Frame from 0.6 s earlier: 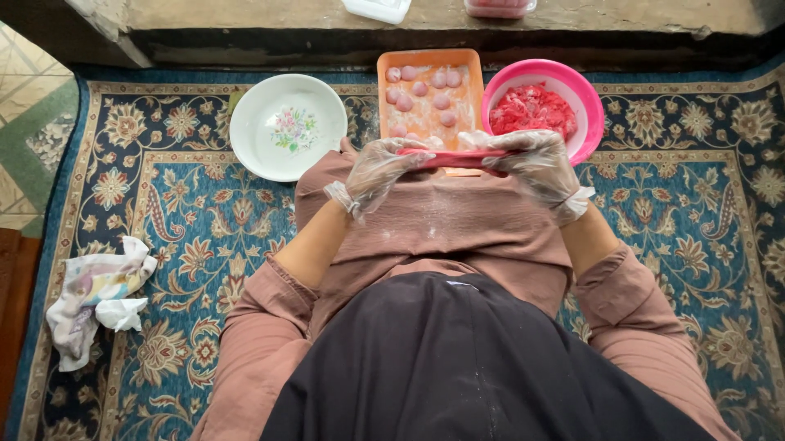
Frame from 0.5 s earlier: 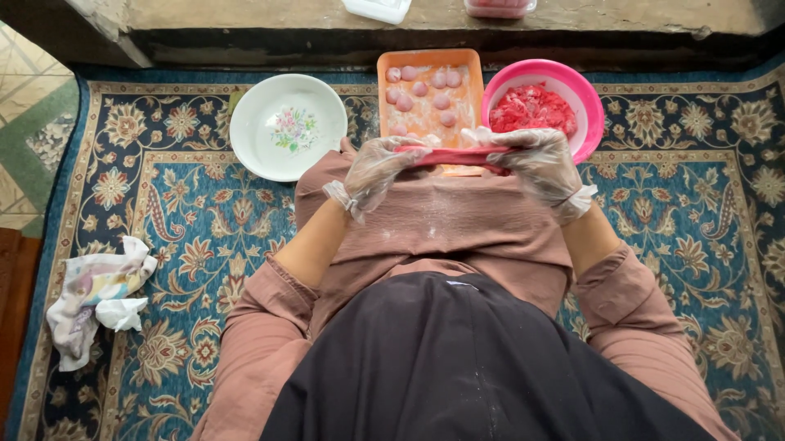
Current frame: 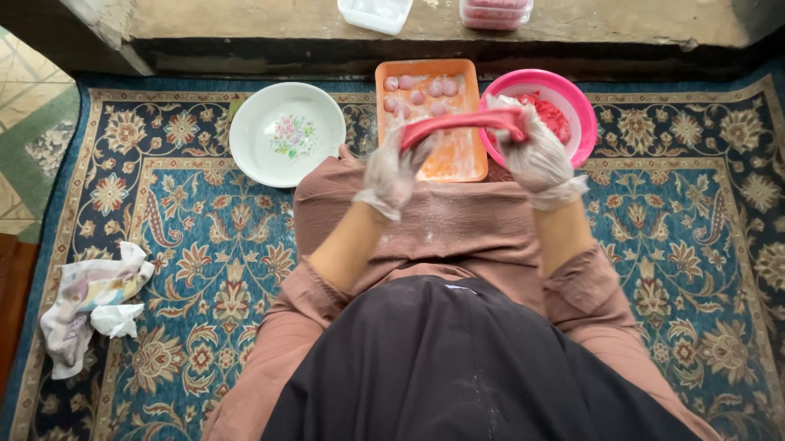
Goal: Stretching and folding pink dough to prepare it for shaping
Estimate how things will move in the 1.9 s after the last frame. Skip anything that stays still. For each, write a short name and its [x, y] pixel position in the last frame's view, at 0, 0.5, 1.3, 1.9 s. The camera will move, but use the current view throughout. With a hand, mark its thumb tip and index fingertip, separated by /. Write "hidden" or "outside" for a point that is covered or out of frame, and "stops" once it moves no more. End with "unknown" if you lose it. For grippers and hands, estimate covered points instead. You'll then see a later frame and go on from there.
piece of pink dough: [461, 120] [446, 122] [447, 173] [447, 156]
left hand: [405, 124]/[413, 128] [470, 135]/[443, 101] [449, 181]/[442, 164] [423, 150]/[421, 145]
right hand: [527, 103]/[511, 104] [477, 141]/[460, 125] [447, 188]/[452, 176] [482, 165]/[493, 155]

